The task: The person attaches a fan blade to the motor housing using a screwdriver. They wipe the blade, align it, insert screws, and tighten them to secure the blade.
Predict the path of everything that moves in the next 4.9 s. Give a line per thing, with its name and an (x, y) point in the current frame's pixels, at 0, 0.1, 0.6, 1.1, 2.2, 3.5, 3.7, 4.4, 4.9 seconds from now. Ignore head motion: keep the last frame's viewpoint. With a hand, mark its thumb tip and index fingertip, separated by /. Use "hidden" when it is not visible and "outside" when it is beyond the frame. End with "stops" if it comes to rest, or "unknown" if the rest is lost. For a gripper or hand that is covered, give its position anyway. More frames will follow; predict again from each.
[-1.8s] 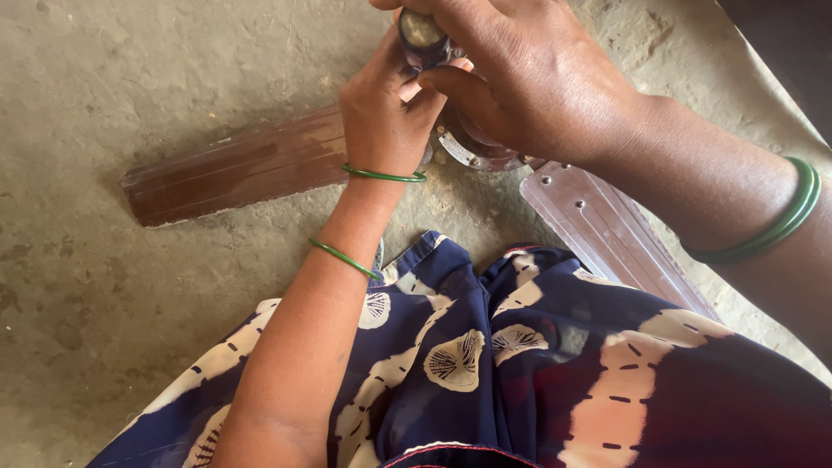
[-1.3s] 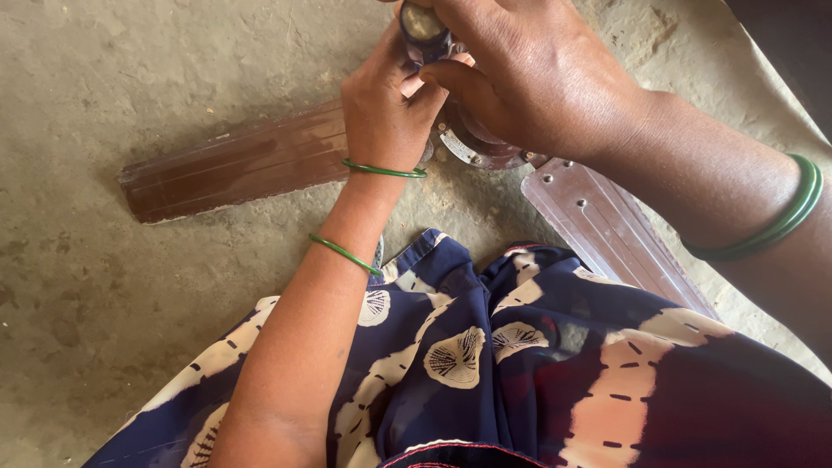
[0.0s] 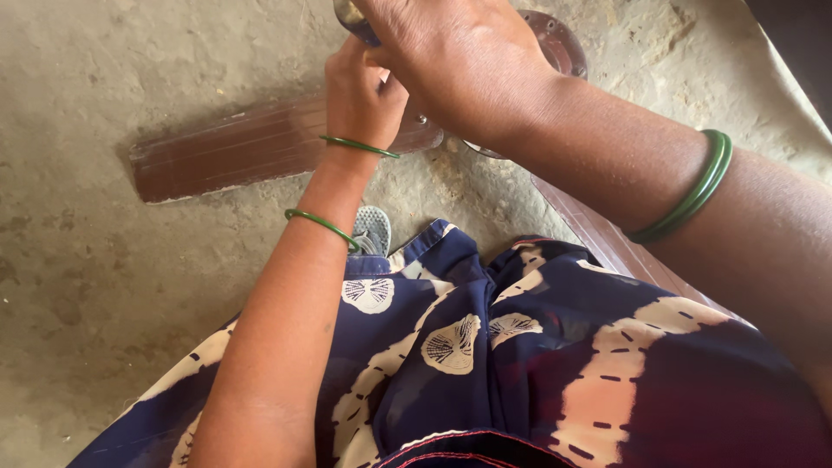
blue-handled screwdriver: (355, 17) (352, 21) (355, 43) (391, 120) (448, 4) outside (500, 5) (749, 227) outside
brown ceiling fan motor with two attached blades: (546, 58) (546, 58) (546, 58) (546, 58) (549, 98) (576, 92) (606, 101) (606, 101) (598, 114)
left hand: (405, 51)/(395, 42) (403, 54)/(397, 48) (403, 50)/(393, 41) (432, 96)/(425, 71) outside outside outside (561, 156)/(584, 129) (548, 83)/(544, 55)
right hand: (369, 62)/(361, 0) (371, 56)/(375, 16) (377, 61)/(387, 37) (403, 121)/(383, 60) (621, 172)/(630, 160) (652, 149)/(658, 155) (661, 118)/(668, 114) (554, 191)/(538, 197) (689, 137)/(694, 128)

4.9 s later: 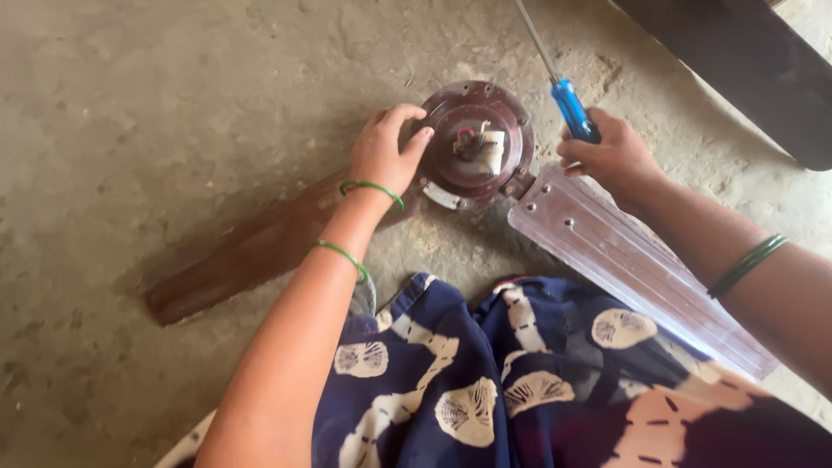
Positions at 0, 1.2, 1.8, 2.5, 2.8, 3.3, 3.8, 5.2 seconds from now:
blue-handled screwdriver: (559, 86) (617, 145) (611, 142) stops
left hand: (428, 132)/(419, 112) (472, 111)/(470, 103) (410, 88)/(413, 104) (470, 118)/(446, 118) (481, 112)/(459, 113) (441, 125)/(434, 116) (417, 180)/(393, 170) (390, 166)/(377, 180)
right hand: (559, 146)/(564, 138) (642, 190)/(653, 166) (597, 151)/(596, 133) (538, 159)/(521, 114) (536, 156)/(521, 110) (534, 157)/(518, 110) stops

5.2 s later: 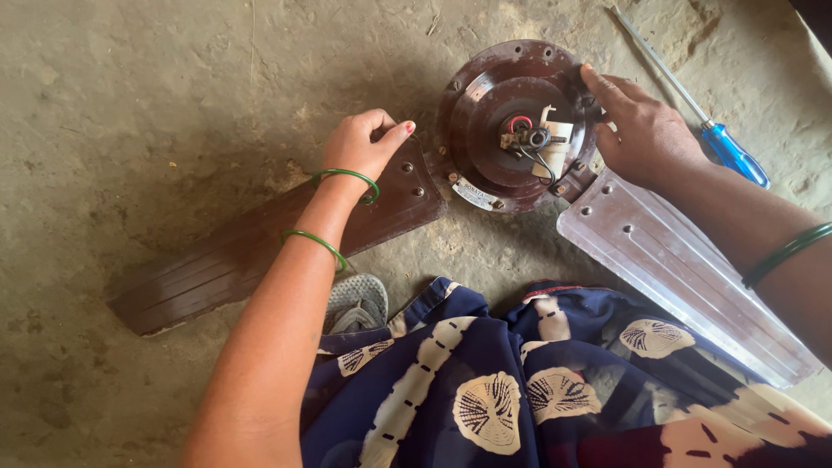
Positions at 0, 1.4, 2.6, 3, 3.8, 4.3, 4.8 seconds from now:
brown ceiling fan motor with two attached blades: (516, 127) (517, 127) (520, 127) (514, 127) (520, 102) (520, 97) (548, 127)
single brown fan blade with bracket: (819, 16) (819, 16) (819, 16) (819, 16) outside outside outside
left hand: (410, 127)/(393, 141) (418, 128)/(398, 143) (423, 132)/(403, 143) (428, 122)/(403, 140) (670, 45)/(661, 32) (720, 36)/(714, 14) (725, 71)/(708, 45)
right hand: (605, 129)/(588, 66) (606, 128)/(590, 65) (609, 128)/(596, 65) (620, 132)/(615, 64) outside outside outside

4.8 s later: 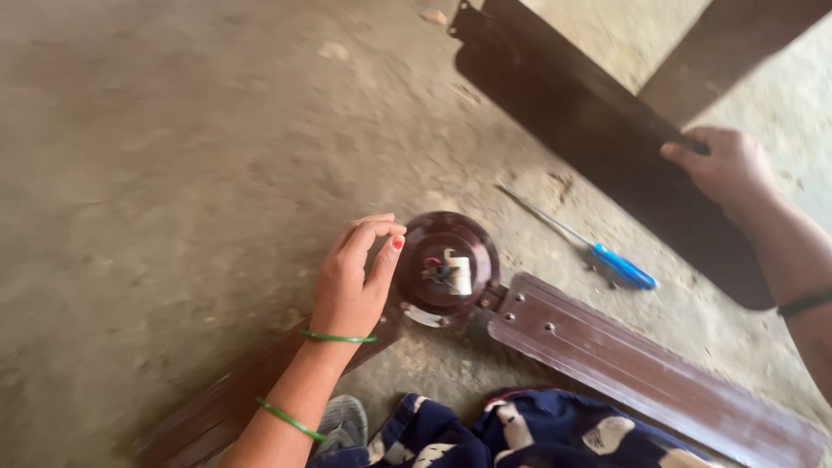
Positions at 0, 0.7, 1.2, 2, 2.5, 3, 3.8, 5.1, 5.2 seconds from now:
single brown fan blade with bracket: (624, 153) (431, 282) (372, 271) (311, 257) (259, 288) (107, 297) (243, 262) (291, 421) (284, 415)
left hand: (397, 238)/(397, 230) (457, 306)/(404, 201) (299, 215)/(229, 111) (35, 296)/(151, 201) (165, 289)/(209, 265) outside/(20, 267) (215, 258)/(255, 224) outside outside
right hand: (666, 149)/(682, 145) (490, 227)/(487, 240) (467, 221)/(477, 247) (459, 185)/(461, 201) (184, 332)/(134, 212) (346, 240)/(363, 111) (361, 198)/(347, 115) (308, 378)/(309, 336) (310, 382)/(314, 339)

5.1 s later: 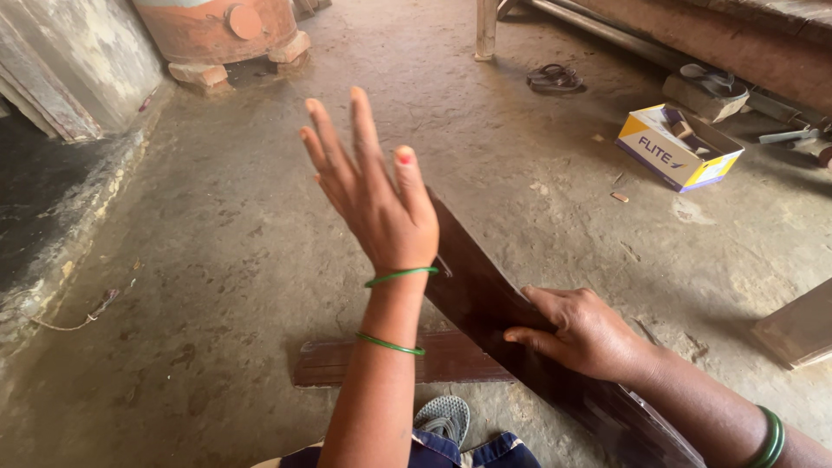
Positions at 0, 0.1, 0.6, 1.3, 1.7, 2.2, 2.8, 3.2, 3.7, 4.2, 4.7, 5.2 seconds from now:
single brown fan blade with bracket: (533, 335) (526, 332) (526, 337) (536, 348) (545, 331) (524, 222) (591, 298) (583, 331) (518, 229) (496, 233) (447, 206) (384, 206)
left hand: (401, 147)/(356, 99) (386, 142)/(338, 95) (527, 196)/(474, 110) (513, 199)/(479, 106) (379, 145)/(349, 93) (457, 204)/(445, 168) (461, 232)/(505, 210) (459, 229)/(522, 205) (335, 198)/(375, 155) (305, 183)/(344, 149) (446, 239)/(473, 216) (385, 229)/(405, 208)
right hand: (512, 340)/(520, 314) (508, 346)/(520, 319) (507, 338)/(501, 304) (515, 342)/(503, 302) (536, 322)/(526, 289) (550, 263)/(537, 220) (497, 334)/(498, 226) (499, 284)/(519, 197) (578, 251)/(616, 195) (629, 242)/(636, 255) (580, 230)/(591, 254) (514, 275)/(532, 212)

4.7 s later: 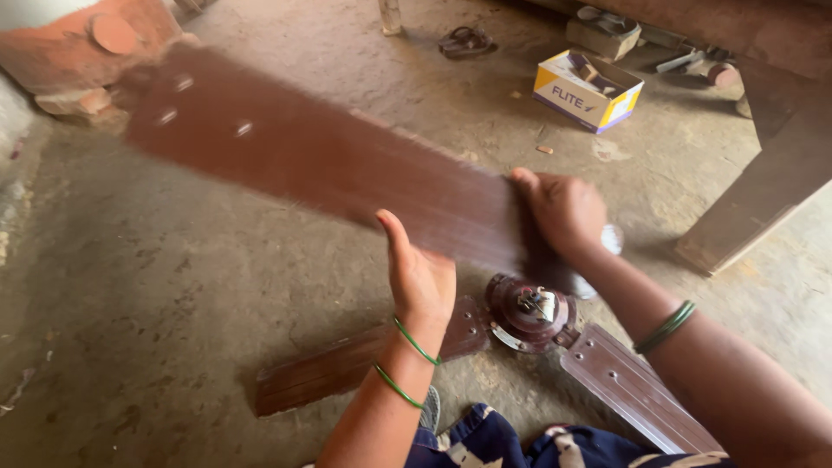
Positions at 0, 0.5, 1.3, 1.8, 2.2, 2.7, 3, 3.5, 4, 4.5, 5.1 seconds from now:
single brown fan blade with bracket: (370, 175) (297, 189) (424, 179) (456, 192) (447, 215) (458, 222) (458, 208) (462, 212) (491, 237) (527, 246) (437, 170)
left hand: (372, 215)/(402, 181) (301, 217)/(324, 186) (431, 209)/(436, 243) (501, 192)/(435, 121) (387, 133)/(300, 81) (280, 125)/(206, 97) (283, 133)/(221, 93) (273, 149)/(244, 118) (386, 160)/(355, 119) (427, 230)/(406, 230) (386, 211)/(386, 222)
right hand: (515, 174)/(531, 196) (454, 238)/(461, 166) (486, 203)/(508, 206) (505, 199)/(511, 204) (504, 212)/(509, 207) (518, 215)/(519, 208) (528, 207)/(530, 200) (528, 209)/(532, 200) (522, 219)/(528, 211) (543, 218)/(549, 196) (519, 228)/(513, 194)

